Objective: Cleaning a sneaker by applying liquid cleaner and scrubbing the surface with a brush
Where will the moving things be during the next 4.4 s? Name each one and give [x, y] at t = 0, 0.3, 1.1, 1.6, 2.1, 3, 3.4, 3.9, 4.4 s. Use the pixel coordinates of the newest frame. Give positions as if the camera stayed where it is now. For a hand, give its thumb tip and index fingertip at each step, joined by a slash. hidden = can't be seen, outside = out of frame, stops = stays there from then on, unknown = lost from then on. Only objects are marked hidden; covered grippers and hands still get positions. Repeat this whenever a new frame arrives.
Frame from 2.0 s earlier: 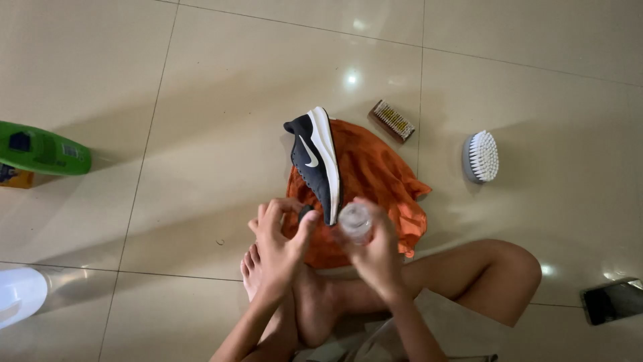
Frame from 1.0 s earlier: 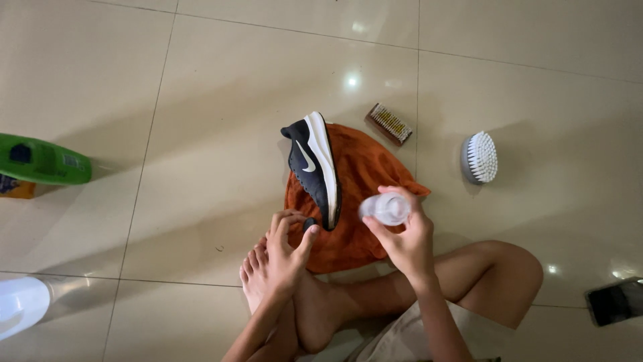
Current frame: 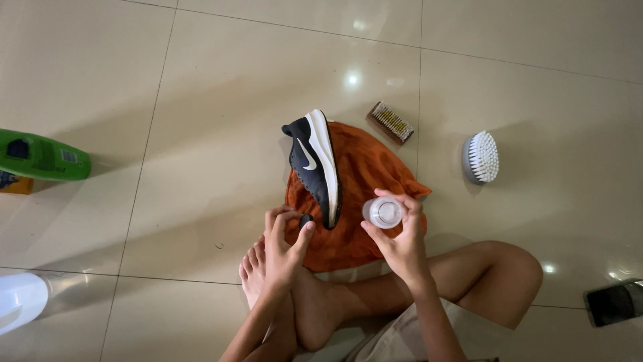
small clear cleaner bottle: [383, 212] [381, 210] [384, 198] [381, 192] stops
right hand: [364, 224]/[394, 197] [364, 223]/[390, 196] [367, 212]/[386, 182] [369, 206]/[381, 177] [370, 206]/[382, 176] [368, 206]/[381, 174] [370, 206]/[382, 173] stops

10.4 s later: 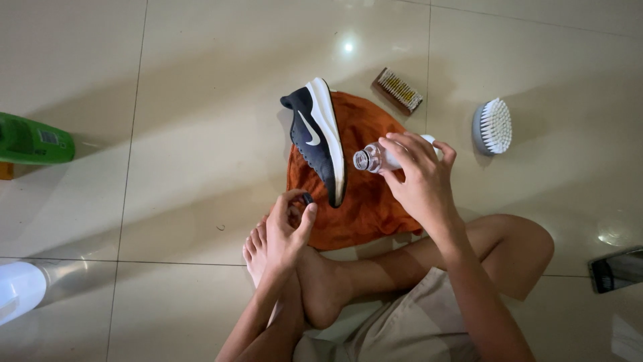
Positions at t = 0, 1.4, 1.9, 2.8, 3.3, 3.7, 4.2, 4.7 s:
black bottle cap: [307, 199] [308, 200] [308, 200] [308, 200] [308, 200] [308, 199] [302, 164] [312, 157]
left hand: [313, 204]/[303, 188] [315, 204]/[305, 189] [314, 204]/[304, 189] [315, 204]/[305, 188] [315, 204]/[304, 189] [315, 204]/[303, 189] [303, 170]/[299, 162] [315, 162]/[310, 152]
right hand: [385, 171]/[381, 140] [378, 166]/[363, 141] [378, 167]/[362, 141] [377, 166]/[360, 143] [377, 170]/[358, 148] [377, 170]/[358, 148] [378, 170]/[358, 148] [389, 166]/[377, 140]

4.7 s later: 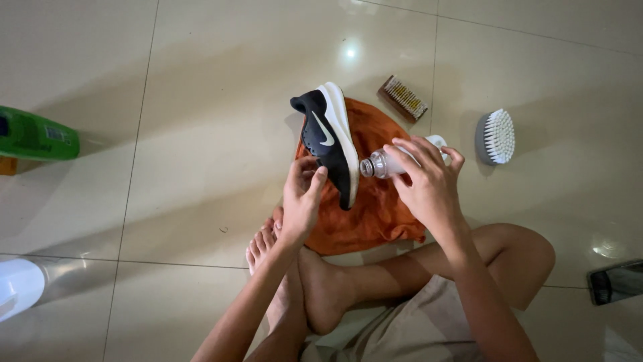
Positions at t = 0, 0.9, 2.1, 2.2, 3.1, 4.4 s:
small clear cleaner bottle: [403, 157] [408, 152] [408, 148] [407, 149] [407, 145] [408, 141]
right hand: [396, 174]/[385, 148] [403, 171]/[392, 145] [402, 164]/[387, 145] [401, 164]/[387, 145] [404, 159]/[386, 144] [403, 152]/[384, 144]

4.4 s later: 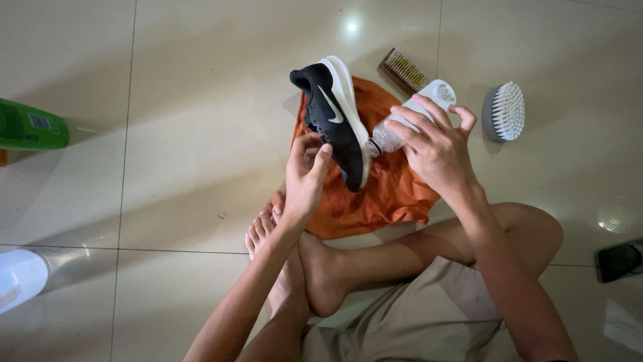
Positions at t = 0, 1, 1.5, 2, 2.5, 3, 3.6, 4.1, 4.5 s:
small clear cleaner bottle: [411, 119] [412, 118] [404, 127] [383, 157] [377, 165] [375, 168] [369, 178] [367, 180] [372, 204]
black bottle cap: [325, 140] [325, 140] [325, 140] [328, 147] [338, 149] [340, 150] [339, 156] [338, 154] [341, 162]
left hand: [328, 146]/[324, 137] [327, 146]/[324, 136] [329, 146]/[325, 136] [330, 150]/[325, 135] [340, 157]/[336, 139] [345, 159]/[340, 138] [343, 166]/[344, 145] [339, 162]/[338, 147] [341, 168]/[345, 156]
right hand: [406, 131]/[385, 123] [407, 128]/[386, 124] [399, 141]/[397, 115] [377, 169]/[379, 130] [371, 177]/[369, 138] [367, 178]/[367, 143] [354, 193]/[364, 151] [349, 189]/[365, 152] [355, 197]/[355, 174]

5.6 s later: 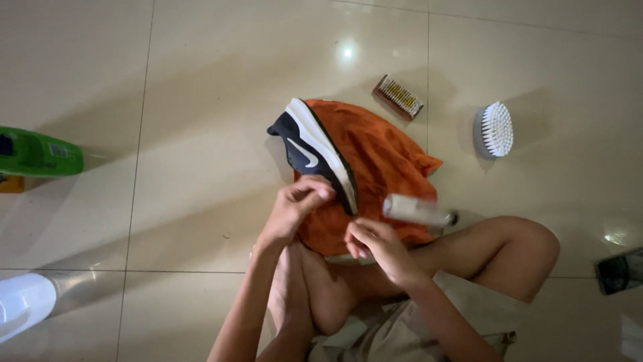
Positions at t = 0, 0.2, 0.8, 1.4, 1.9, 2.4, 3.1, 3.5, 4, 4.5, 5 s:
black sneaker with white sole: [312, 154] [312, 154] [318, 148] [314, 147] [322, 147] [338, 148] [336, 147] [335, 149] [335, 151] [335, 149] [331, 147]
small clear cleaner bottle: [418, 211] [422, 199] [481, 199] [473, 159] [483, 157] stops
black bottle cap: [452, 218] [458, 198] [524, 217] [515, 185] [508, 155] stops
wooden shoe brush: [399, 98] [399, 98] [399, 98] [399, 98] [405, 99] [373, 129] [394, 143] [389, 145] [385, 148] [383, 153] [367, 147]
left hand: [330, 193]/[331, 190] [291, 162]/[295, 162] [298, 152]/[291, 142] [288, 137]/[289, 134] [299, 134]/[300, 137] [322, 144]/[325, 152] [316, 146]/[323, 150] [314, 149]/[324, 149] [320, 158]/[326, 163] [316, 156]/[324, 151] [309, 145]/[318, 152]
right hand: [349, 223]/[345, 241] [391, 219]/[407, 198] [492, 223]/[511, 195] [460, 154]/[495, 141] [411, 121]/[421, 95] [368, 126]/[386, 89] [391, 128]/[410, 105] [386, 128]/[402, 107] [381, 132]/[399, 111] [380, 141]/[396, 119] [352, 146]/[365, 125]

